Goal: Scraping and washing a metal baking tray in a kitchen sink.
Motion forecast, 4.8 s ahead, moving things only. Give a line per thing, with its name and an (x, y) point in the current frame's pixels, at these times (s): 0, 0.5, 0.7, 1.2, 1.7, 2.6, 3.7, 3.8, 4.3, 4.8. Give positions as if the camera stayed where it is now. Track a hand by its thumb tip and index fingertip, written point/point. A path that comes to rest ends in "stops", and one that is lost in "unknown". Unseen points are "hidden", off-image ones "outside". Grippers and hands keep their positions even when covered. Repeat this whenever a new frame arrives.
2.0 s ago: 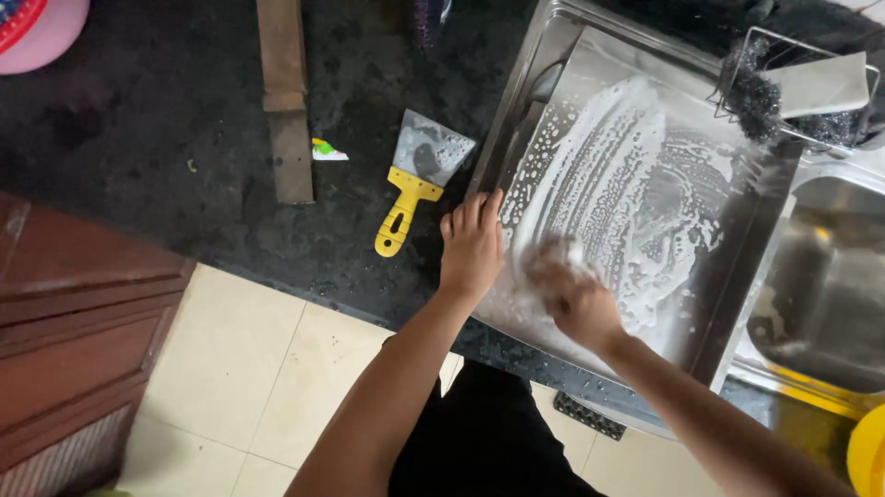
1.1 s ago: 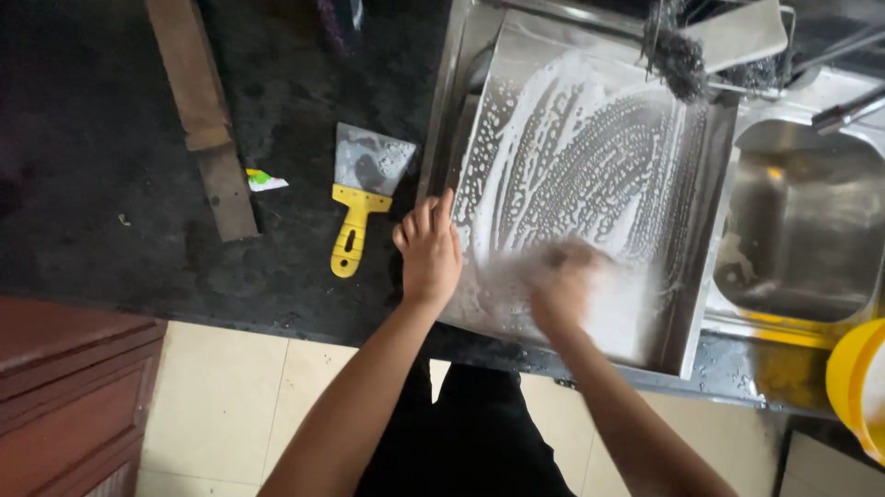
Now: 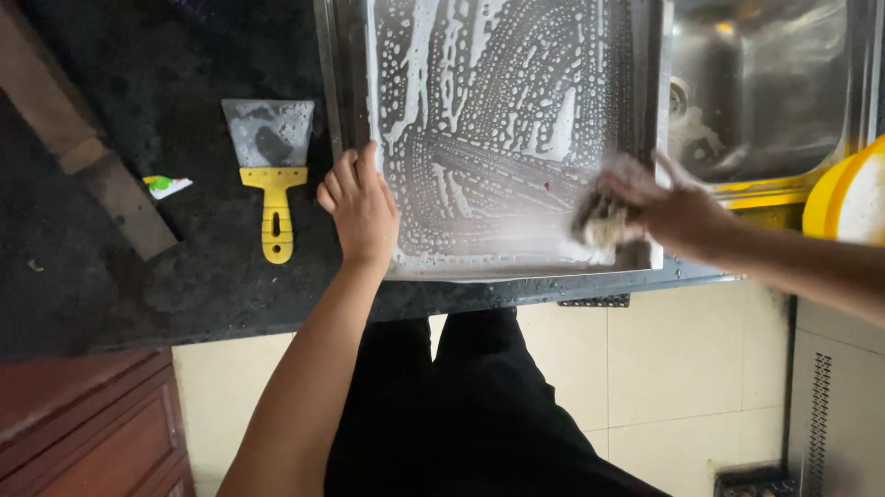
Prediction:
beige soapy dishcloth: (604, 221) (619, 39) (617, 103) (609, 91) (634, 204) (604, 139) outside outside outside outside
left hand: (379, 178)/(370, 143) (380, 176)/(370, 144) (379, 174)/(370, 142) (381, 174)/(373, 141) (386, 174)/(378, 141) (382, 179)/(371, 147) (377, 177)/(367, 139) (377, 179)/(366, 137) (382, 179)/(354, 138) (383, 180)/(353, 136)
right hand: (661, 228)/(610, 237) (634, 102)/(624, 80) (611, 191)/(599, 175) (589, 124)/(592, 99) (612, 236)/(628, 220) (567, 174)/(589, 151) outside outside outside outside

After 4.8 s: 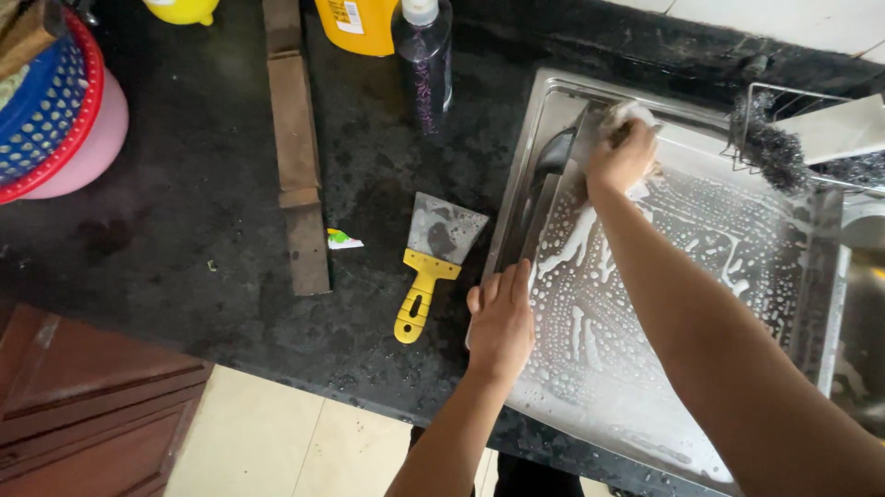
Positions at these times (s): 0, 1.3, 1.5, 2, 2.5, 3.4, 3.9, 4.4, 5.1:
beige soapy dishcloth: (626, 127) (598, 123) (589, 162) (598, 225) (697, 159) (782, 284) (809, 226) (648, 284) (874, 406)
left hand: (528, 308)/(521, 262) (527, 306)/(523, 264) (528, 308)/(521, 266) (529, 305)/(523, 269) (531, 303)/(526, 267) (533, 306)/(529, 269) (532, 301)/(530, 264) (537, 305)/(533, 270) (546, 311)/(558, 283)
right hand: (608, 135)/(621, 123) (594, 137)/(599, 108) (585, 170)/(583, 153) (566, 212)/(566, 191) (682, 149)/(705, 139) (777, 280)/(798, 275) (767, 205)/(800, 200) (640, 289)/(645, 274) (850, 380)/(839, 357)

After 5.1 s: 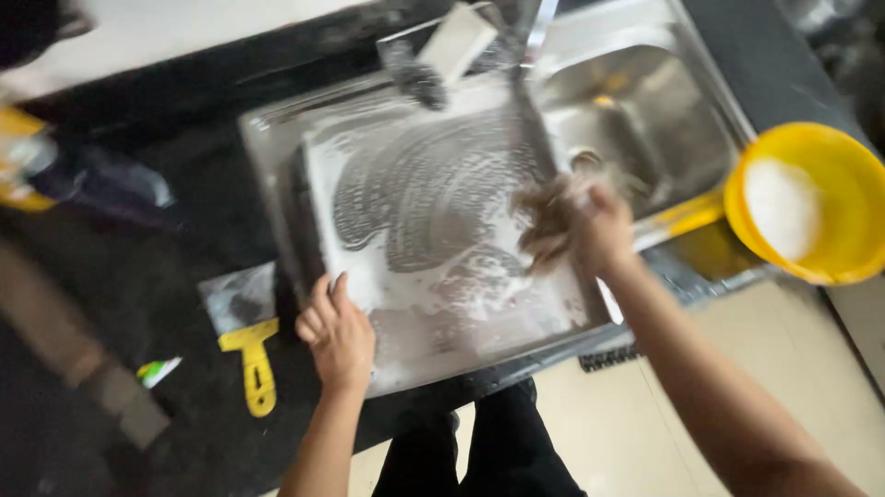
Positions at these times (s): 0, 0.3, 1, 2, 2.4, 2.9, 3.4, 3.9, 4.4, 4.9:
beige soapy dishcloth: (556, 218) (809, 171) (758, 200) hidden hidden hidden hidden hidden hidden hidden
steel wool scrubber: (419, 83) (419, 83) (419, 83) (392, 252) (396, 214) (398, 223) (403, 140) (501, 106) (318, 130) (504, 94)
left hand: (351, 302)/(340, 276) (364, 306)/(357, 280) (360, 312)/(343, 283) (338, 306)/(330, 284) (340, 311)/(331, 284) (340, 310)/(331, 285) (339, 311)/(326, 283) (353, 313)/(308, 277) stops
right hand: (575, 199)/(563, 188) (849, 137)/(854, 135) (427, 141)/(431, 91) (390, 270)/(380, 253) (403, 210)/(399, 209) (408, 209)/(402, 205) (395, 150)/(391, 147) (486, 114)/(489, 96) (324, 151)/(304, 131) (488, 107)/(491, 89)

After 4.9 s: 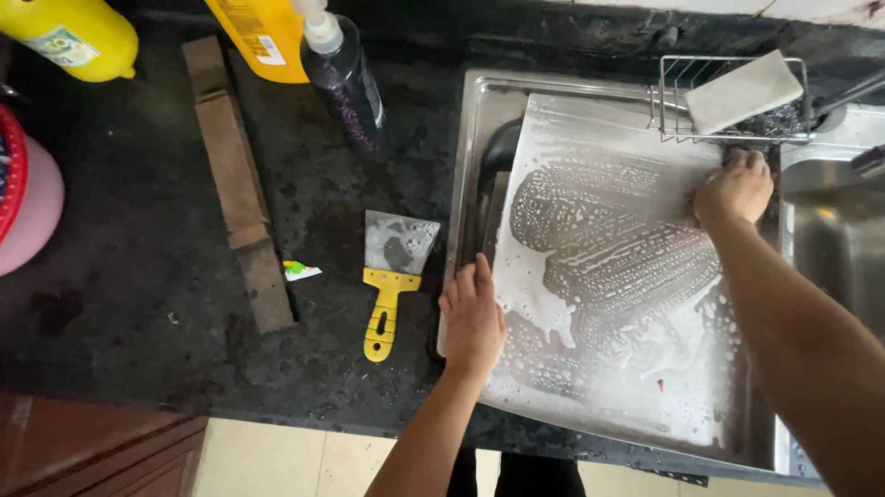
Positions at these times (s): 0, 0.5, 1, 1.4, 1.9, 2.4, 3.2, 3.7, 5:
steel wool scrubber: (738, 162) (542, 112) (516, 255) (533, 124) (532, 117) (537, 115) (525, 186) (517, 222) (553, 292)
right hand: (720, 168)/(732, 152) (536, 137)/(529, 117) (525, 284)/(508, 263) (525, 148)/(525, 125) (521, 142)/(529, 99) (524, 142)/(525, 116) (517, 204)/(511, 180) (518, 228)/(500, 215) (549, 305)/(529, 294)

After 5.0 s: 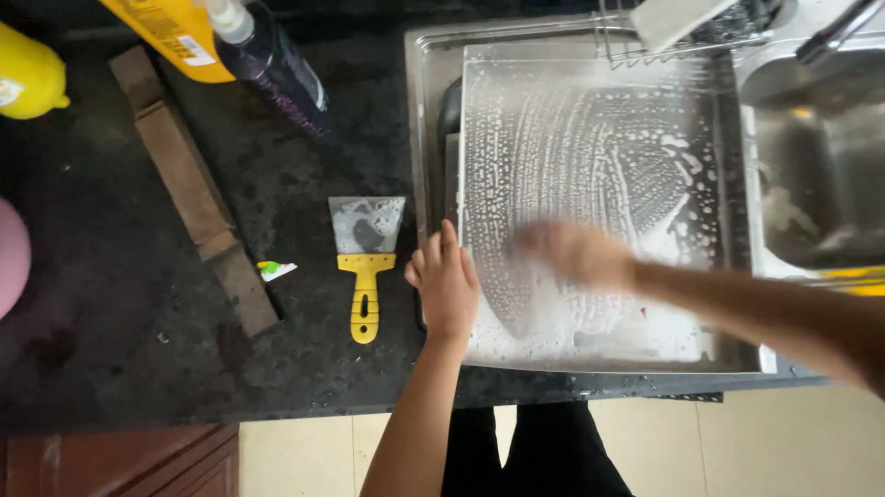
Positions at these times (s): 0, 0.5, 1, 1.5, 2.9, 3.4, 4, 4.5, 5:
steel wool scrubber: (530, 242) (625, 97) (637, 76) (706, 236) (698, 327) (778, 356) outside (745, 300) (743, 96)
right hand: (526, 255)/(507, 248) (615, 121)/(603, 89) (637, 97)/(635, 71) (677, 244)/(708, 230) (660, 326)/(684, 311) (776, 352)/(807, 321) outside (782, 343)/(762, 313) (753, 117)/(736, 104)

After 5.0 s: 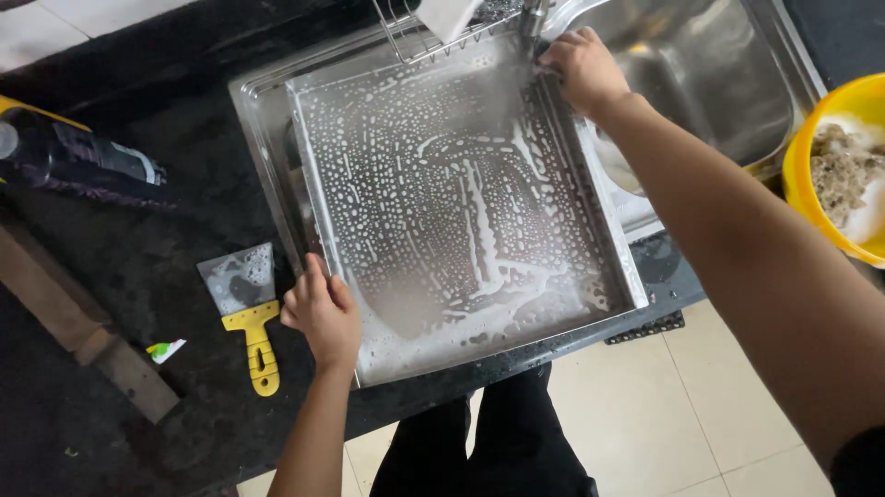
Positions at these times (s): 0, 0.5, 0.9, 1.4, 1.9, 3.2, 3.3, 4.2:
steel wool scrubber: (545, 58) (548, 245) (510, 69) (348, 117) (428, 71) (310, 119) (320, 161) (492, 321)
right hand: (560, 74)/(541, 67) (547, 292)/(544, 252) (505, 89)/(501, 65) (341, 133)/(338, 110) (425, 81)/(430, 67) (326, 138)/(304, 116) (334, 180)/(309, 165) (521, 329)/(493, 347)

